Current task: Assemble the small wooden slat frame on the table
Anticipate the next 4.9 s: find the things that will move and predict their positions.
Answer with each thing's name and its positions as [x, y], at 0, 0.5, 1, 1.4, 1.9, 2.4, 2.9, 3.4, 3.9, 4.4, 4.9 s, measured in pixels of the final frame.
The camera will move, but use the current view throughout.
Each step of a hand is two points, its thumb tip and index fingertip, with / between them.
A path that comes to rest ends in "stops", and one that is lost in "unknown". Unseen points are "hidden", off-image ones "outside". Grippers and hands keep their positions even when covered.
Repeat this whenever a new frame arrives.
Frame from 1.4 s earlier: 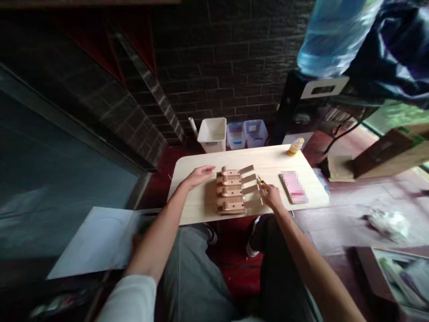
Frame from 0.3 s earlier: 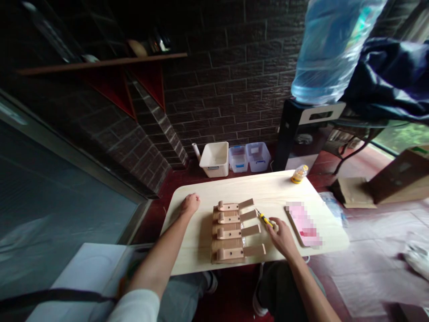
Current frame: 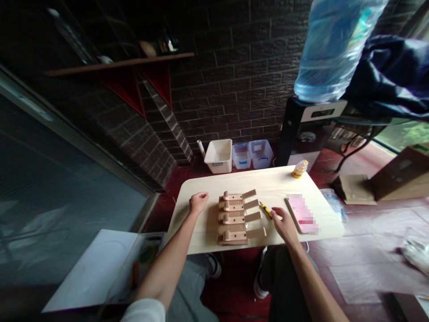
wooden slat frame: [235, 218] [235, 218] [235, 218] [235, 218] [236, 218] [226, 211] [225, 209] [226, 205] stops
small wooden dowel: [265, 232] [248, 246] [249, 276] [270, 263] [257, 190] [245, 187] [247, 187] [252, 189] [248, 193] [244, 200] hidden
left hand: [208, 195]/[208, 194] [233, 249]/[233, 238] [247, 305]/[250, 286] [241, 282]/[243, 264] [228, 228]/[222, 217] [215, 196]/[214, 187] [231, 233]/[227, 217] [236, 223]/[245, 210] [237, 205]/[238, 202] [243, 202]/[244, 197] [237, 201]/[240, 196]
right hand: [272, 211]/[271, 209] [252, 266]/[248, 253] [251, 315]/[250, 294] [278, 302]/[270, 276] [262, 190]/[261, 190] [247, 183]/[247, 185] [249, 184]/[250, 183] [255, 187]/[254, 185] [251, 192]/[250, 190] [247, 200]/[244, 199] [250, 197]/[245, 195]

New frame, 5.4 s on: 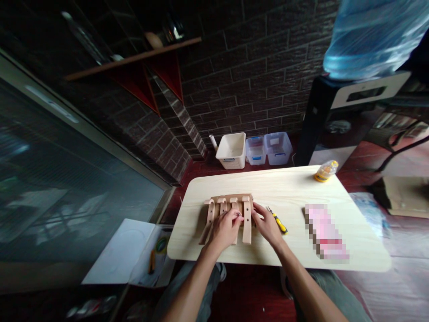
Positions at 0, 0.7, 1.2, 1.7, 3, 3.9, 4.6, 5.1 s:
yellow and black screwdriver: [278, 222] [278, 222] [278, 222] [278, 222] [275, 219] [260, 212] stops
right hand: [253, 211]/[250, 203] [257, 215]/[253, 204] [256, 241]/[248, 213] [256, 242]/[248, 214] [274, 220]/[279, 222] [252, 216]/[256, 216] stops

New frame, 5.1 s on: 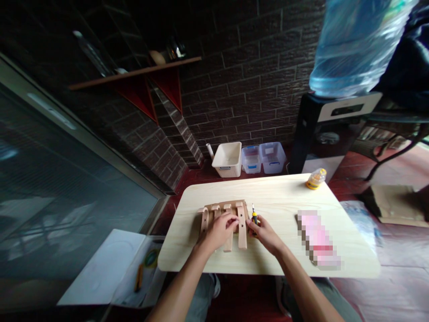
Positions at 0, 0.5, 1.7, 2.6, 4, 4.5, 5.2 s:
left hand: [236, 221]/[239, 221] [222, 216]/[225, 214] [238, 223]/[242, 222] [239, 226]/[246, 226] [238, 225]/[242, 222] [239, 227]/[242, 225] [239, 228]/[243, 227]

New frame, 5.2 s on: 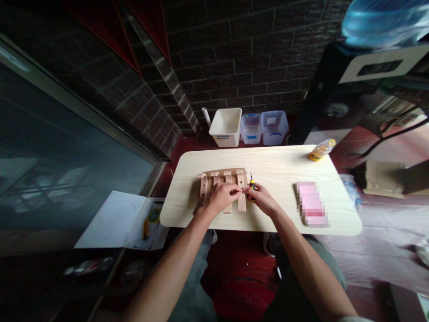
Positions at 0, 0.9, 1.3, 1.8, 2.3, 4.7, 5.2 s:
yellow and black screwdriver: [252, 182] [252, 183] [252, 183] [262, 184] [258, 194] [240, 187] [237, 189]
right hand: [245, 189]/[246, 190] [244, 189]/[246, 189] [244, 189]/[246, 190] [259, 189]/[257, 187] [259, 200]/[257, 193] [238, 190]/[241, 182] [236, 194]/[240, 189]

